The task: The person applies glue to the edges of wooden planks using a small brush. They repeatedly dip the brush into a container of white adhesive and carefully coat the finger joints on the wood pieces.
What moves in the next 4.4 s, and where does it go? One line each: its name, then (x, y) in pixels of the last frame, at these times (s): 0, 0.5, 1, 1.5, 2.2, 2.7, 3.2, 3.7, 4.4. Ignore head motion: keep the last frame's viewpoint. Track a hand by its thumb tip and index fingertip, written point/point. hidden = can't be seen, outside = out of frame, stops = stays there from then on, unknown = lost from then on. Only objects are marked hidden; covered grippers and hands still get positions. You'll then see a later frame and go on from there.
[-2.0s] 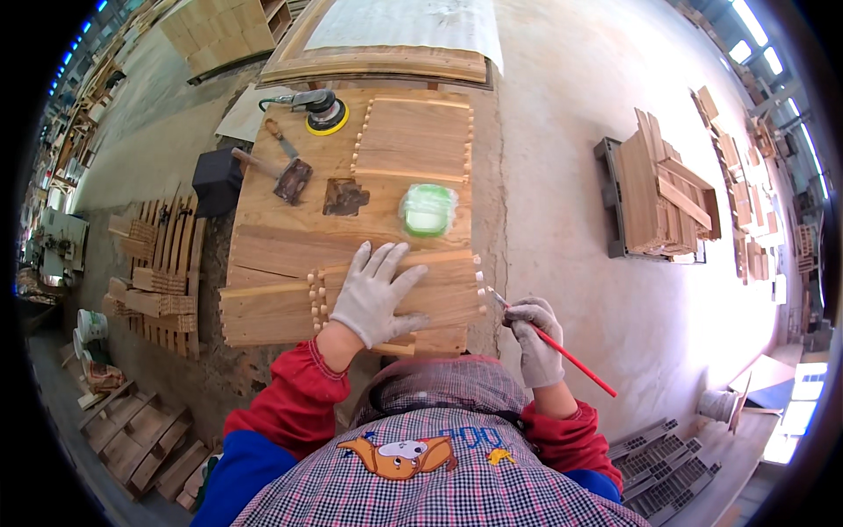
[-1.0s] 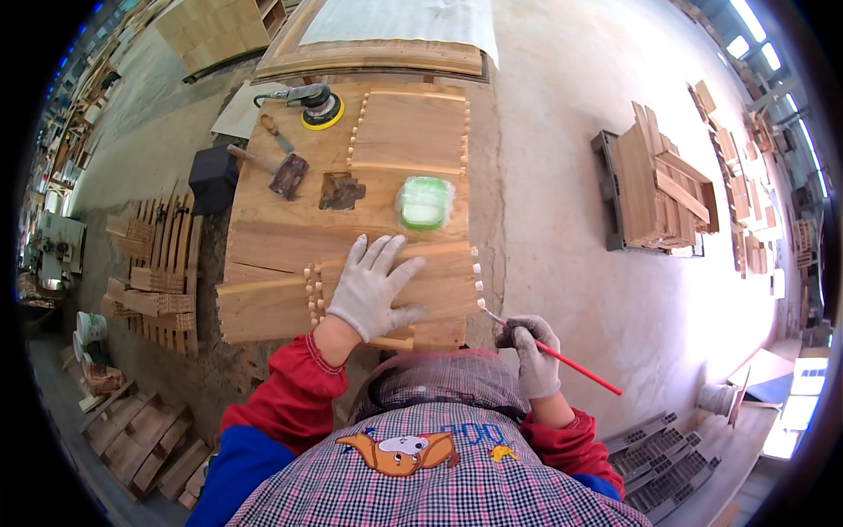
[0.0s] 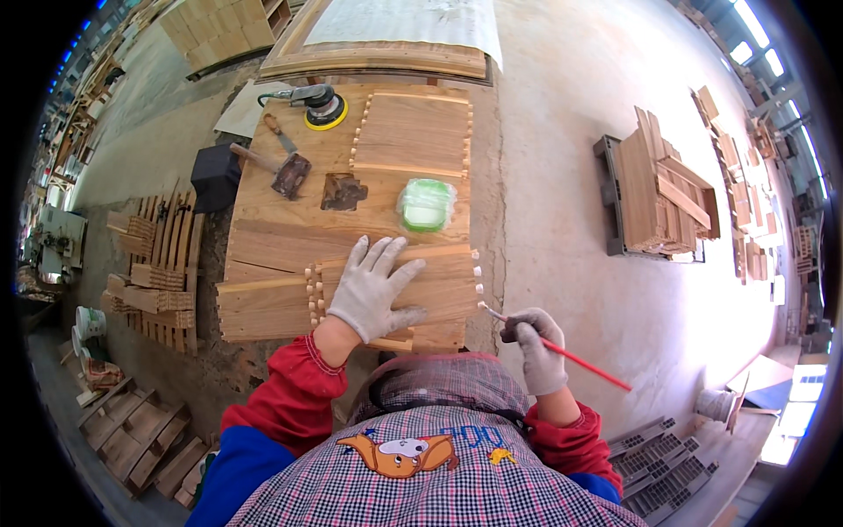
red-handled glue brush: (556, 348) (551, 339) (564, 318) (554, 295) (521, 292) (531, 311) (514, 350) (503, 332) (460, 325)
stack of finger-jointed wooden planks: (398, 291) (398, 291) (398, 291) (398, 291) (404, 289) (406, 296) (345, 269) (379, 305) (380, 306)
right hand: (516, 328)/(508, 322) (511, 322)/(500, 315) (521, 310)/(509, 305) (512, 283)/(501, 277) (486, 277)/(476, 271) (476, 304)/(475, 270) (487, 346)/(498, 289) (475, 313)/(488, 279) (438, 326)/(456, 285)

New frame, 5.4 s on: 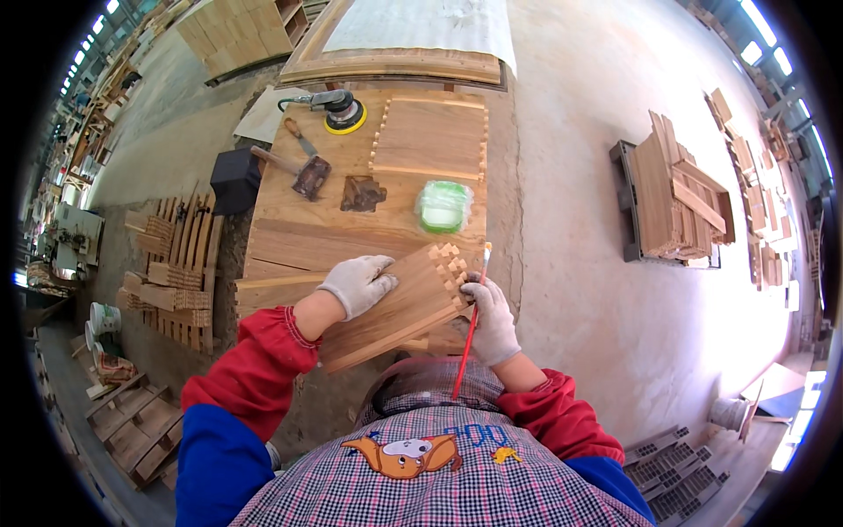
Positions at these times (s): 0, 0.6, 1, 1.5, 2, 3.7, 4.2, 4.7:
red-handled glue brush: (472, 324) (525, 244) (487, 224) (509, 216) (507, 227) (526, 243) stops
right hand: (454, 319)/(466, 286) (493, 230)/(482, 225) (457, 218)/(452, 216) (482, 208)/(474, 210) (485, 215)/(478, 215) (487, 240)/(478, 242) (489, 247)/(479, 249) (488, 250)/(477, 253)

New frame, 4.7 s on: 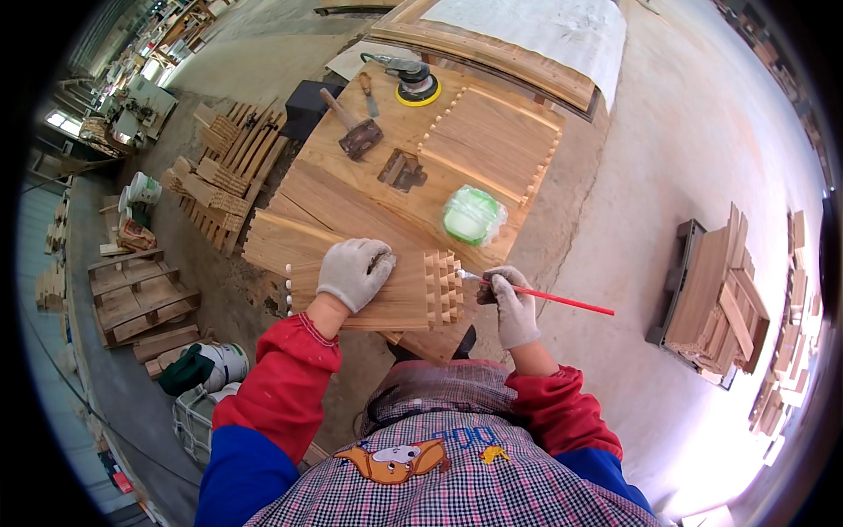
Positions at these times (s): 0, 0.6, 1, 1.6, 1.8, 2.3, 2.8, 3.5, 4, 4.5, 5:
red-handled glue brush: (535, 292) (535, 296) (537, 287) (524, 303) (531, 305) (534, 300) (532, 309) (534, 321) (536, 301) (530, 333) (510, 345)
right hand: (496, 279)/(485, 276) (495, 282)/(486, 281) (490, 278)/(483, 281) (479, 286)/(474, 284) (481, 290)/(478, 290) (484, 286)/(479, 289) (492, 289)/(483, 286) (491, 300)/(483, 294) (489, 292)/(482, 294) (487, 310)/(483, 305) (477, 315)/(473, 308)

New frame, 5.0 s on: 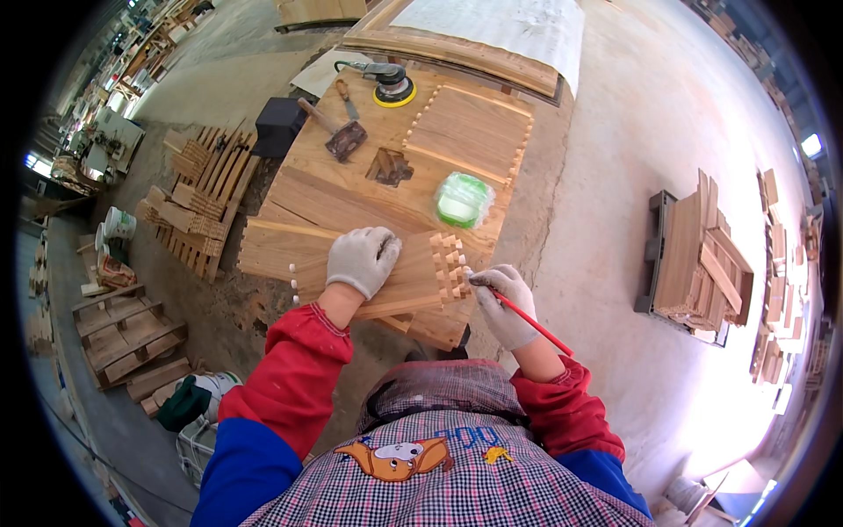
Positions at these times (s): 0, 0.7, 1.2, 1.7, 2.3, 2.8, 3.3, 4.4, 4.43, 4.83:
red-handled glue brush: (519, 312) (529, 305) (532, 314) (539, 284) (531, 326) (521, 338) (534, 330) (531, 286) (532, 282) (530, 268)
right hand: (484, 289)/(479, 282) (494, 287)/(487, 281) (492, 295)/(484, 290) (497, 276)/(488, 285) (494, 300)/(490, 297) (489, 314)/(483, 308) (498, 307)/(490, 303) (490, 268)/(480, 268) (491, 267)/(481, 266) (490, 249)/(480, 248)

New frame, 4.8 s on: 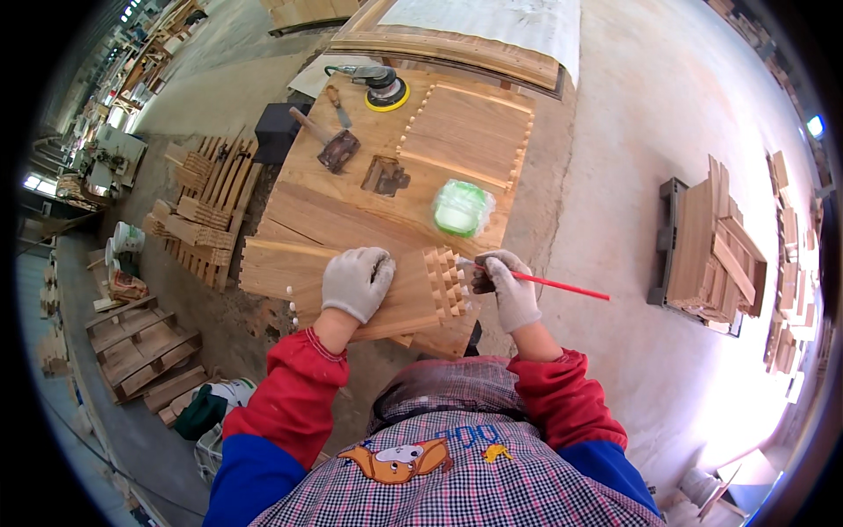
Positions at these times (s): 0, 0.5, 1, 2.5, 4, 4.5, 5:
red-handled glue brush: (533, 279) (541, 305) (542, 324) (505, 237) (526, 251) (544, 267) (540, 259)
left hand: (389, 263)/(384, 260) (388, 262)/(383, 260) (389, 260)/(383, 258) (408, 258)/(398, 259) (402, 268)/(391, 256) (401, 266)/(391, 255) unknown
right hand: (491, 261)/(480, 260) (499, 287)/(488, 286) (500, 298)/(491, 292) (475, 224)/(472, 219) (504, 231)/(501, 227) (514, 254)/(503, 250) (505, 248)/(496, 246)

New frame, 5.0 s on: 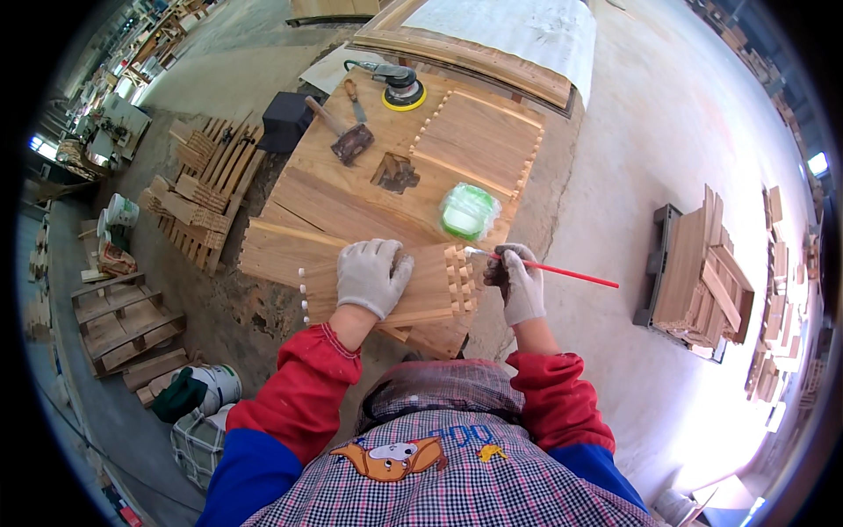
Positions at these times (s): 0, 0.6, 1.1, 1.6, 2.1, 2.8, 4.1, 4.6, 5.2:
red-handled glue brush: (540, 266) (542, 263) (544, 265) (544, 273) (544, 273) (541, 264) (542, 277) (542, 276) (548, 299)
right hand: (507, 252)/(499, 250) (503, 250)/(495, 250) (500, 255)/(492, 255) (509, 257)/(500, 254) (509, 259)/(500, 257) (495, 259)/(488, 259) (506, 259)/(498, 257) (507, 259)/(497, 257) (502, 289)/(494, 290)

